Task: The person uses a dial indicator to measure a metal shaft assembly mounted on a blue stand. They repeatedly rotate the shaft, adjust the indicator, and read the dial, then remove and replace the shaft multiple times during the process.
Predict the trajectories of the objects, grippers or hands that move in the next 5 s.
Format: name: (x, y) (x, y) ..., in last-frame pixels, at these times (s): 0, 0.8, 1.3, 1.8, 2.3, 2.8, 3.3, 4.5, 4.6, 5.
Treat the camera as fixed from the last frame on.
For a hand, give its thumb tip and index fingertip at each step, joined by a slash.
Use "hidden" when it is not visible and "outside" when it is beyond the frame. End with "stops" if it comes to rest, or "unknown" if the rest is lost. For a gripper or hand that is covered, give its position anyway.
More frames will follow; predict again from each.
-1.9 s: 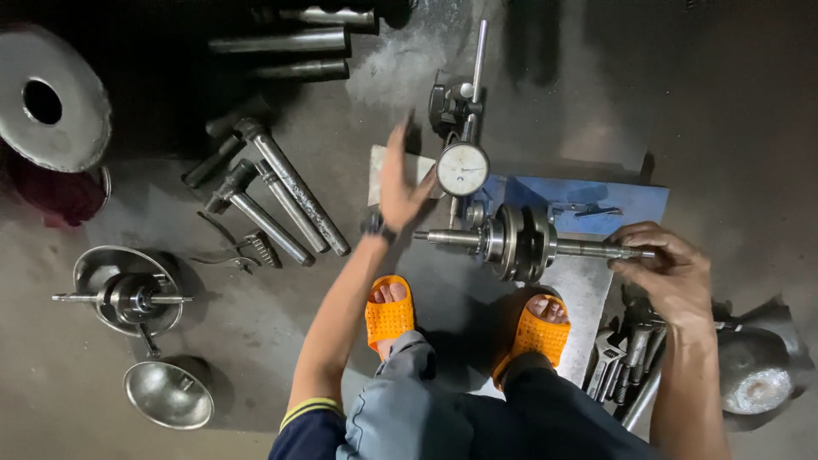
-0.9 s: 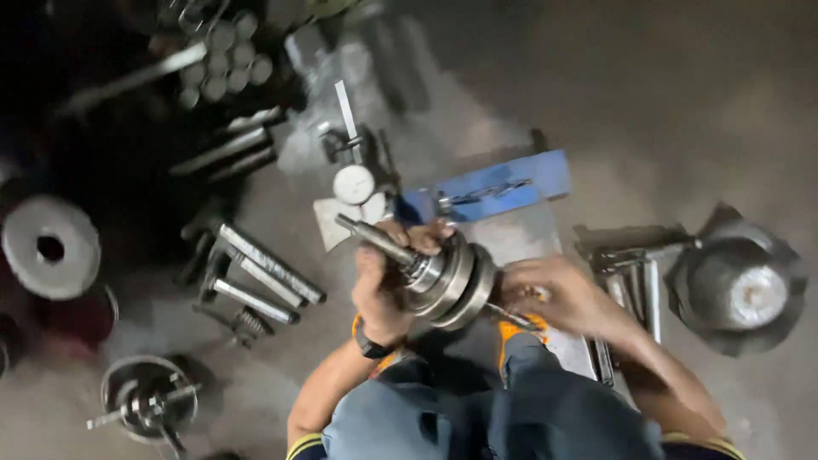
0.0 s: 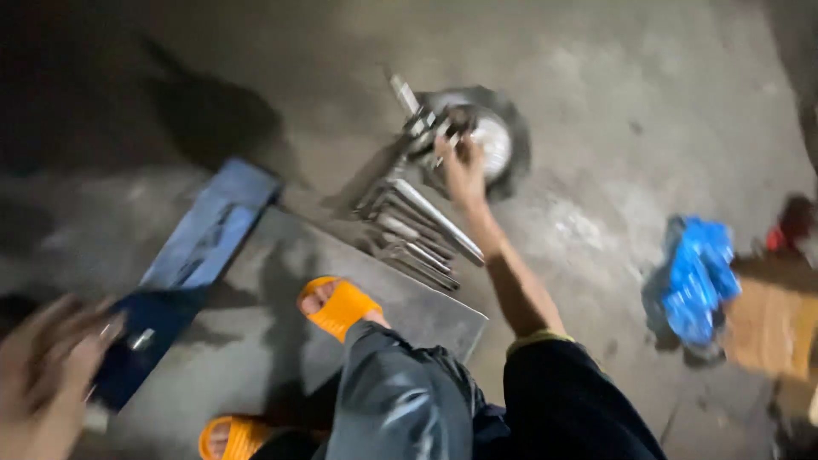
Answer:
steel crankshaft with connecting rod: (438, 133) (442, 130) (68, 405) (72, 407) (83, 387) (130, 355) (172, 335) (159, 341) (155, 343) (169, 337)
left hand: (88, 340)/(76, 305) (131, 340)/(148, 324) outside (75, 447)/(93, 445) (83, 428)/(98, 426) (137, 420)/(139, 411) (167, 416)/(173, 400) stops
right hand: (443, 137)/(450, 131) (431, 148)/(446, 98) (182, 395)/outside (109, 423)/outside (124, 400)/(1, 394) (151, 289)/(142, 272) (184, 265)/(213, 264) (172, 275)/(188, 268) (163, 278)/(194, 273) (194, 276)/(194, 264)

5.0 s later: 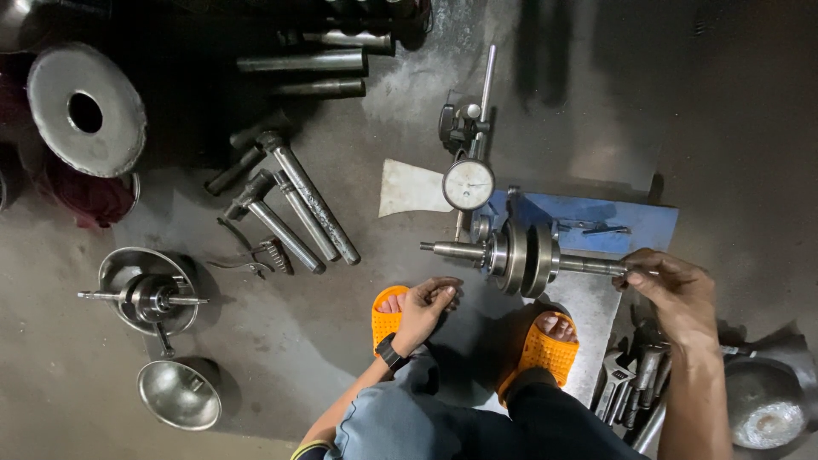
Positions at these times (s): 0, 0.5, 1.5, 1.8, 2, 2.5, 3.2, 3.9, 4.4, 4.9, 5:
steel crankshaft with connecting rod: (527, 259) (526, 258) (527, 258) (527, 258) (527, 259) (526, 258) (522, 258) (621, 385) (741, 255) outside outside
left hand: (453, 289)/(461, 283) (454, 289)/(460, 282) (454, 288)/(460, 282) (453, 287)/(459, 282) (453, 287)/(459, 282) (453, 287)/(459, 281) (459, 256)/(447, 279) outside/(746, 456) (514, 275)/(516, 216) (332, 221)/(349, 182) (387, 255)/(402, 233)
right hand: (627, 277)/(629, 266) (631, 280)/(627, 266) (625, 278)/(628, 264) (638, 281)/(628, 264) (627, 276)/(630, 266) (625, 276)/(628, 267) (590, 289)/(590, 263) (618, 320)/(585, 307) (756, 274)/(768, 264) outside outside

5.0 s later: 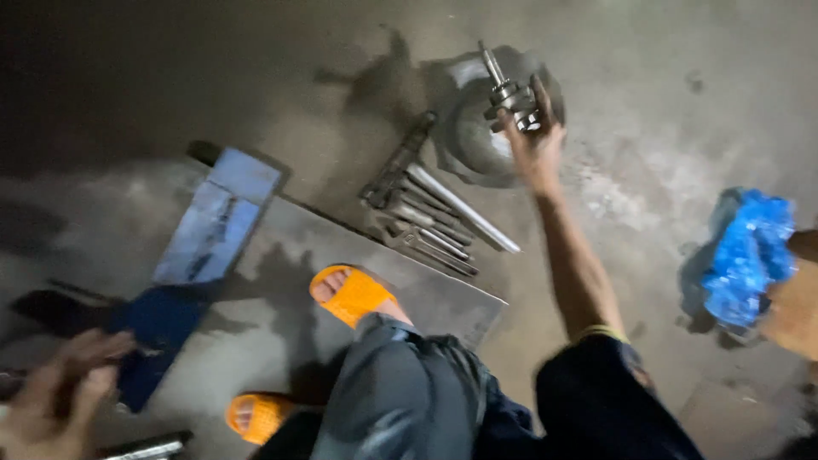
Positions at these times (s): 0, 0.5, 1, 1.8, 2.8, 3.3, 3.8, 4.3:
steel crankshaft with connecting rod: (515, 106) (433, 240) (229, 319) (246, 293) (297, 276) (293, 278) (296, 278) (307, 275)
left hand: (99, 379)/(113, 351) (332, 298)/(325, 284) (205, 350)/(206, 353) (239, 318)/(236, 317) (274, 341)/(278, 330) stops
right hand: (527, 117)/(541, 86) (445, 279)/(445, 191) (274, 339)/(198, 293) (267, 319)/(199, 276) (343, 225)/(355, 229) (340, 236)/(345, 234) (339, 233)/(351, 227) (352, 227)/(362, 220)

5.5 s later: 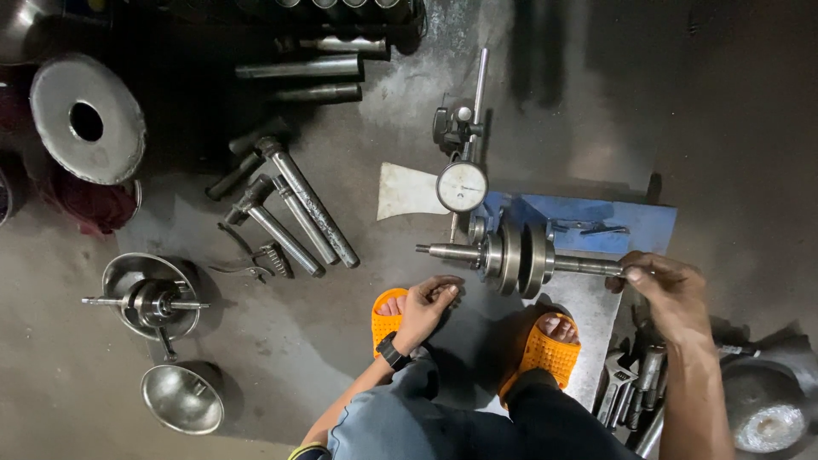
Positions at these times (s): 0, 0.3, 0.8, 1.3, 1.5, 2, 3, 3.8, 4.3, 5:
steel crankshaft with connecting rod: (520, 258) (521, 259) (520, 259) (517, 258) (521, 268) (610, 382) outside (732, 413) (527, 294) (513, 265)
left hand: (456, 288)/(462, 281) (456, 288)/(462, 282) (456, 288)/(461, 281) (453, 266)/(442, 278) (457, 268)/(452, 283) (652, 366)/(677, 387) (516, 219)/(530, 198) (684, 411)/(665, 399) (479, 296)/(473, 294) (470, 267)/(467, 259)
right hand: (624, 275)/(624, 265) (617, 286)/(620, 267) (616, 284)/(620, 268) (600, 292)/(602, 248) (600, 302)/(601, 278) (622, 302)/(581, 302) outside (692, 450)/(803, 379) (529, 332)/(544, 258) (520, 305)/(524, 229)

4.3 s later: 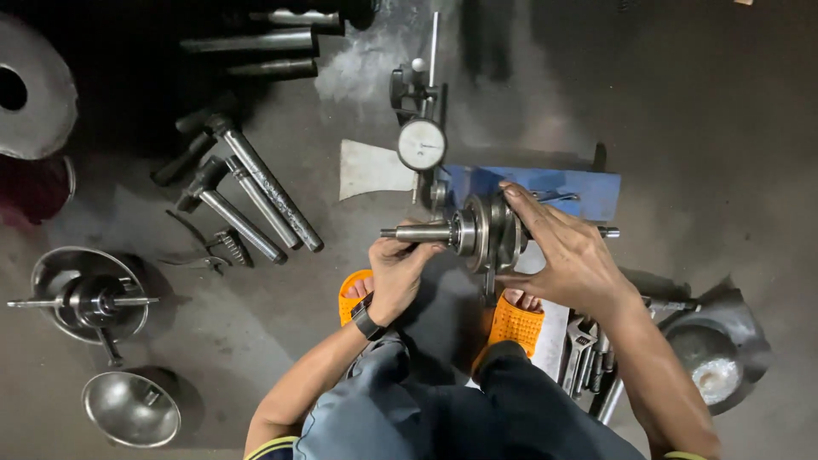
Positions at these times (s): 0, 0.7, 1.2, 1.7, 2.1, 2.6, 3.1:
steel crankshaft with connecting rod: (493, 233) (479, 213) (481, 219) stops
left hand: (448, 241)/(443, 239) (438, 222)/(435, 215) (417, 254)/(418, 242) (420, 262)/(424, 255) stops
right hand: (497, 273)/(506, 191) (488, 252)/(486, 170) (585, 215)/(572, 217) (581, 220)/(580, 240) (576, 237)/(576, 223) (592, 222)/(576, 225) (575, 238)/(576, 222)

